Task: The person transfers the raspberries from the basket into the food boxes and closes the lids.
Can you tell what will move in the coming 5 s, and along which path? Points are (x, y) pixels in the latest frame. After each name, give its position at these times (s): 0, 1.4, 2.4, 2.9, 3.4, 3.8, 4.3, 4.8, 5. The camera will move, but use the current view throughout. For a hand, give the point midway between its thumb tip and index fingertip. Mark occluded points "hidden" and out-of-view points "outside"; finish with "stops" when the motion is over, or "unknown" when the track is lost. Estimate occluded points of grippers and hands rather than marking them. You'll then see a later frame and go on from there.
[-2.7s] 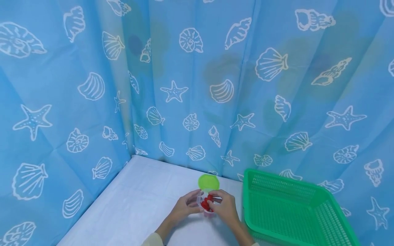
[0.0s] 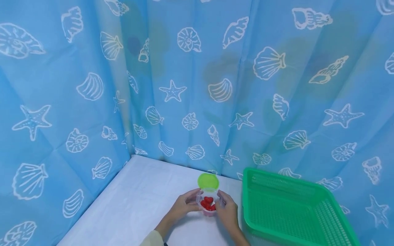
clear round food box: (209, 203) (200, 208) stops
left hand: (204, 194) (197, 196) (197, 172) (194, 169) (191, 170) (190, 172) (191, 173) (195, 171) (195, 170)
right hand: (219, 192) (211, 196) (223, 180) (219, 180) (221, 180) (218, 181) (217, 180) (218, 177) (218, 176)

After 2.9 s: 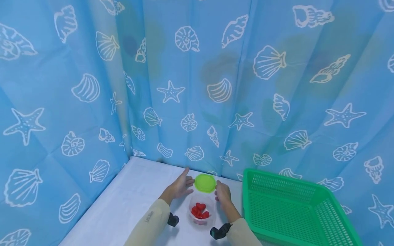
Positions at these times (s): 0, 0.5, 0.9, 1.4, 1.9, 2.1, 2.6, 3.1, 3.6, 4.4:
round green lid: (205, 183) (202, 185) (202, 186) (202, 186) (203, 185) (204, 184) (205, 180) (208, 176) (210, 175) (206, 181)
right hand: (219, 182) (221, 182) (218, 182) (217, 182) (218, 178) (218, 177) (220, 173) (226, 171) (225, 171) (222, 173)

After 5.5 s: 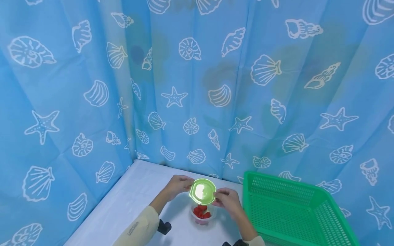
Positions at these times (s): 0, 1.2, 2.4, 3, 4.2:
clear round food box: (202, 212) (202, 212) (200, 200) (200, 199) hidden
round green lid: (203, 191) (203, 206) (200, 194) (201, 192) hidden
left hand: (197, 179) (197, 192) (193, 184) (194, 184) unknown
right hand: (217, 190) (218, 201) (216, 190) (216, 190) unknown

